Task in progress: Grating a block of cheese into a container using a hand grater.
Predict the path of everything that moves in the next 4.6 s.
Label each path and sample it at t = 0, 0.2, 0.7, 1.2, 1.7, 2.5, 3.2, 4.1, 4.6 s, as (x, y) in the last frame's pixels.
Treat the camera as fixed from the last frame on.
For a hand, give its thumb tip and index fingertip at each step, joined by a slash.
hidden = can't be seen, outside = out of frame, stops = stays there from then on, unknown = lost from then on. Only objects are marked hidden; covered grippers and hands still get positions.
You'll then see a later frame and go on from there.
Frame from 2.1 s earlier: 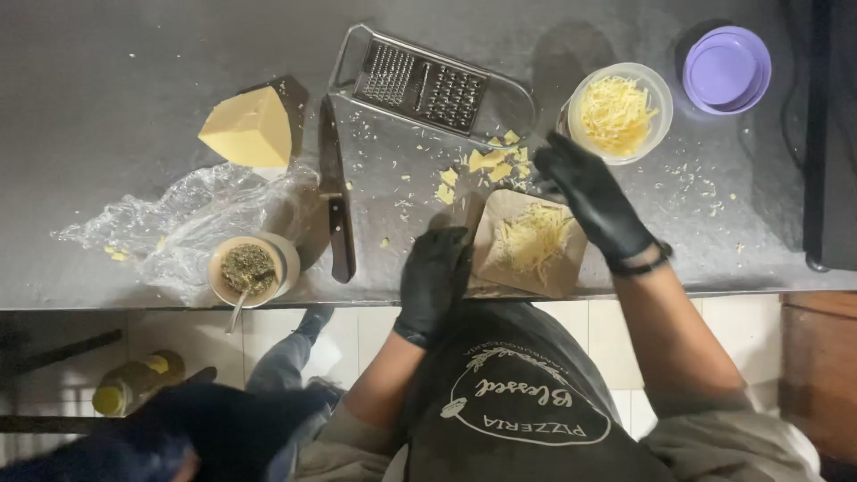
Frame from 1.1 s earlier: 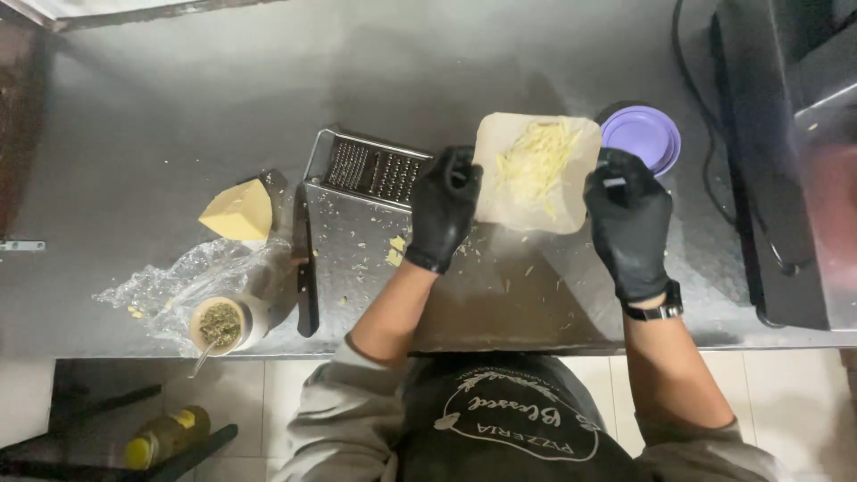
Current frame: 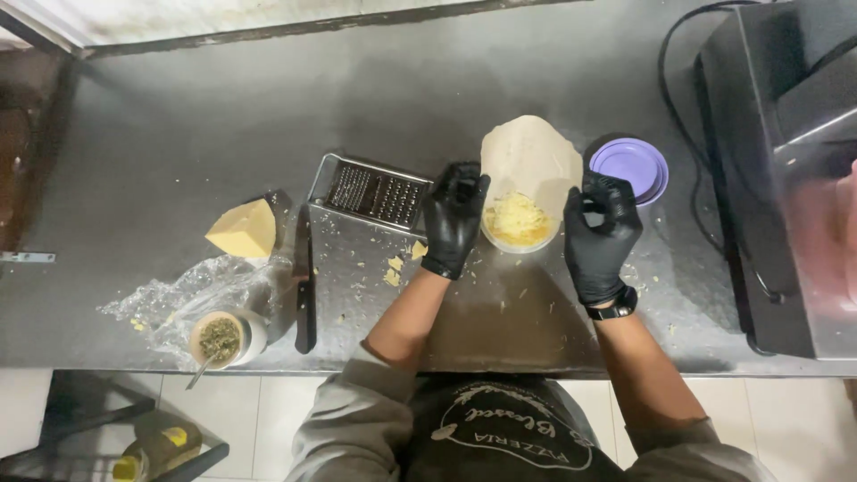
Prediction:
square paper tray: (530, 166) (543, 160) (631, 181) (657, 224) (628, 275) (489, 339) (442, 328) stops
large cheese block: (244, 230) (244, 230) (244, 230) (244, 230) (244, 230) (244, 230) (244, 230) (214, 265) (520, 334)
left hand: (450, 172)/(464, 163) (449, 165)/(464, 156) (522, 224)/(530, 214) (523, 210)/(526, 206) (523, 243)/(530, 220) (426, 328)/(428, 312) (304, 416)/(305, 399) (294, 402)/(295, 379) (318, 320)/(306, 297)
right hand: (569, 186)/(577, 181) (592, 184)/(604, 173) (677, 224)/(697, 221) (705, 268)/(728, 259) (686, 304)/(685, 291) (545, 327)/(545, 306) (302, 307)/(310, 283) (252, 281)/(239, 217) (509, 349)/(574, 303)

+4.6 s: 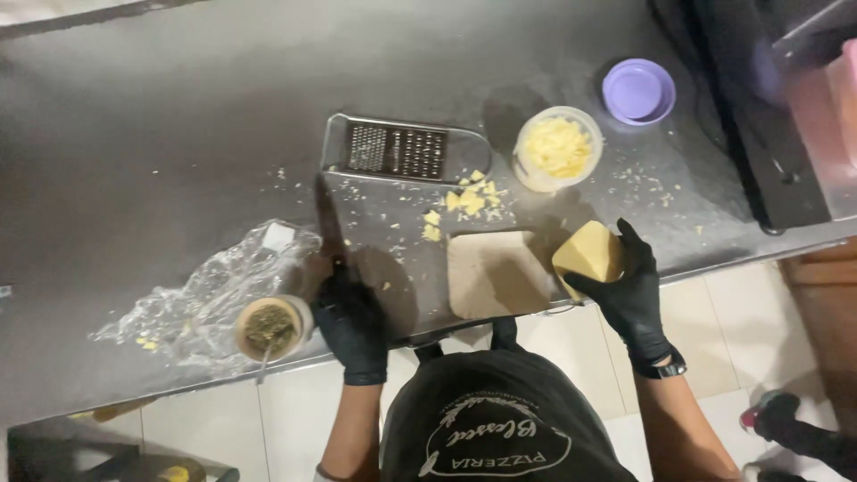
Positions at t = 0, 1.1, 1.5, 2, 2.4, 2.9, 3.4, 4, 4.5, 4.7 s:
large cheese block: (588, 256) (678, 255) (678, 255) (662, 235) (641, 239) (631, 236) (616, 233) (597, 236) (595, 239) (589, 241)
dark-handled kitchen knife: (332, 248) (486, 256) (471, 285) (583, 279) (562, 263) (584, 274) (608, 276) (595, 278) stops
left hand: (369, 291)/(352, 269) (506, 321)/(498, 297) (494, 344)/(486, 324) (573, 352)/(564, 323) (564, 340)/(553, 306) (576, 348)/(567, 318) (586, 327)/(588, 281) (578, 300)/(563, 302) (574, 318)/(577, 280) (565, 321)/(569, 285)
right hand: (568, 278)/(623, 221) (603, 226)/(619, 180) (554, 163)/(541, 151) (651, 257)/(656, 206) (593, 284)/(658, 209) (593, 281)/(648, 206) (670, 209)/(674, 169) (605, 180)/(598, 180) (594, 202)/(584, 192) (594, 221)/(585, 209)

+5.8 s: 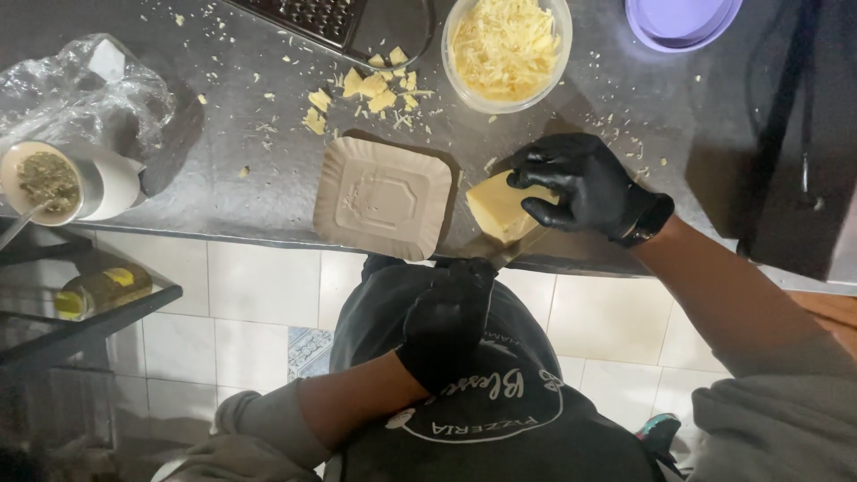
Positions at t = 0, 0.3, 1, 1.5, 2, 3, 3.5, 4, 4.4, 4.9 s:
large cheese block: (502, 208) (499, 209) (491, 214) (494, 216) (495, 213) (519, 204) stops
dark-handled kitchen knife: (513, 252) (509, 254) (511, 257) (518, 255) (524, 251) (524, 233) (522, 236) (519, 235) (518, 227) (517, 222)
left hand: (476, 295)/(483, 268) (475, 292)/(481, 265) (486, 316)/(484, 271) (484, 311)/(483, 270) (489, 305)/(490, 270) (494, 282)/(492, 265) (499, 264)/(498, 263) (499, 275)/(505, 249) (501, 277)/(498, 252) (501, 259)/(495, 246)
right hand: (531, 208)/(518, 180) (522, 208)/(516, 184) (517, 204)/(509, 187) (521, 202)/(517, 192) (520, 197)/(513, 184) (568, 110)/(569, 101) (551, 131)/(541, 108) (550, 123)/(537, 110) (538, 117)/(539, 93) (547, 106)/(553, 87)

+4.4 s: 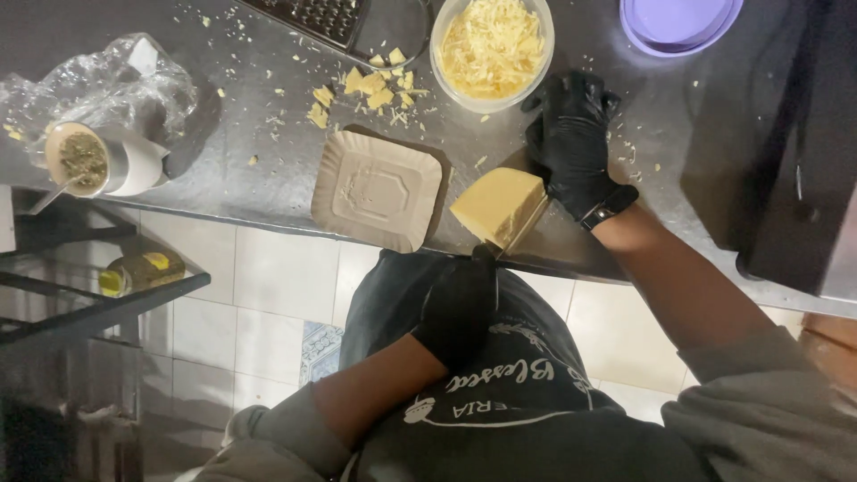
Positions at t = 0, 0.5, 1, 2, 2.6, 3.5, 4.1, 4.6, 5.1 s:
large cheese block: (497, 206) (497, 206) (497, 206) (497, 206) (484, 209) (177, 52) (172, 75) stops
small cheese slab: (532, 222) (532, 222) (532, 222) (564, 235) (612, 221) (432, 190) (260, 198) (246, 218) (321, 169)
dark-handled kitchen knife: (517, 234) (517, 231) (517, 225) (326, 148) (265, 118) stops
flat metal hand grater: (315, 17) (315, 17) (315, 17) (315, 17) (315, 17) (315, 17) (276, 3) outside (314, 208)
left hand: (491, 280)/(490, 255) (492, 262)/(489, 249) (498, 258)/(490, 250) (322, 190)/(317, 174) (475, 231)/(495, 149) (150, 58)/(128, 40) (242, 194)/(245, 184) (219, 213)/(233, 202) (290, 147)/(325, 125)
right hand: (536, 128)/(537, 104) (545, 118)/(552, 99) (542, 115)/(562, 79) (574, 249)/(567, 226) (601, 235)/(614, 215) (413, 207)/(422, 181) (312, 88)/outside (270, 56)/outside (367, 254)/(308, 108)

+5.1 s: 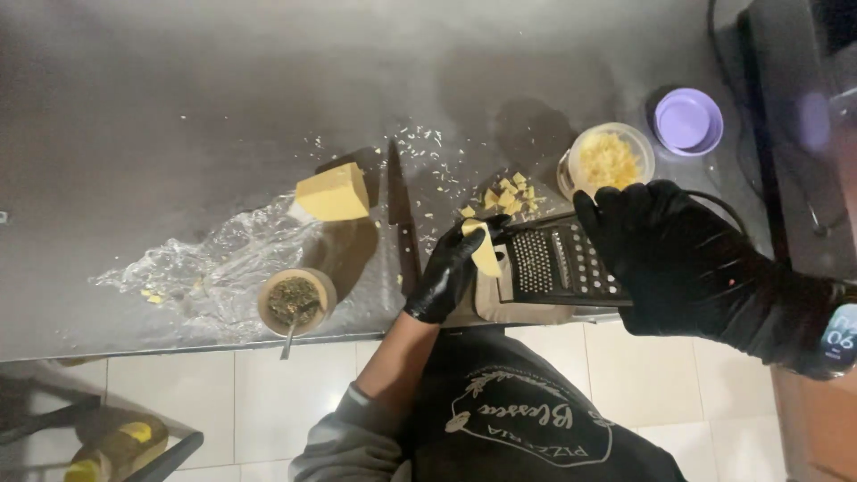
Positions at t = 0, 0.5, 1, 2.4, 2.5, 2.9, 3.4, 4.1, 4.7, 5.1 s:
small cheese slab: (482, 248) (475, 241) (498, 256) (544, 241) (546, 243) (558, 245) (567, 252) (518, 247) (549, 244) (547, 262)
flat metal hand grater: (569, 261) (523, 244) (590, 247) (559, 253) (553, 256) (556, 256) (564, 255) (556, 249) (565, 248) (566, 253)
left hand: (480, 231)/(496, 213) (493, 233)/(496, 225) (504, 237)/(515, 238) (542, 253)/(535, 227) (543, 257)/(533, 234) (555, 266)/(551, 232) (572, 268)/(572, 238) (515, 242)/(509, 222) (571, 251)/(570, 229) (557, 269)/(570, 247)
right hand: (630, 283)/(592, 192) (633, 301)/(658, 175) (627, 258)/(679, 147) (583, 287)/(613, 196) (612, 212)/(596, 200) (619, 202)/(609, 199) (619, 210)/(608, 192) (631, 199)/(625, 188) (639, 215)/(615, 186) (674, 198)/(631, 196)

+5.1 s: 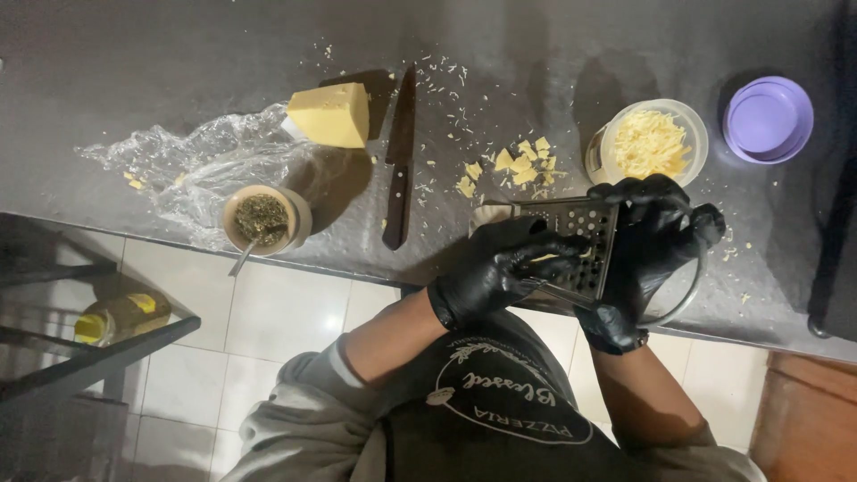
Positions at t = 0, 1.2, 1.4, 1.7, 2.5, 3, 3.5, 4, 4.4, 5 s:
small cheese slab: (545, 258) (505, 238) (524, 244) (507, 256) hidden hidden hidden (514, 243) stops
flat metal hand grater: (576, 249) (571, 246) (575, 248) (573, 254) (574, 256) (575, 238) (588, 312) (568, 242) (590, 248) (574, 246)
left hand: (555, 268)/(575, 248) (527, 244)/(531, 232) (537, 253)/(553, 235) (512, 264)/(528, 250) (515, 254)/(523, 241) (487, 255)/(488, 249) (420, 276)/(432, 279) (529, 239)/(533, 227) (513, 237)/(522, 209) (527, 246)/(534, 236)
right hand: (719, 220)/(667, 206) (610, 287)/(722, 215) (618, 317)/(735, 214) (632, 339)/(749, 231) (625, 333)/(749, 241) (546, 271)/(603, 186) (571, 359)/(581, 245) (695, 219)/(649, 200) (630, 335)/(766, 242) (656, 228)/(704, 200)

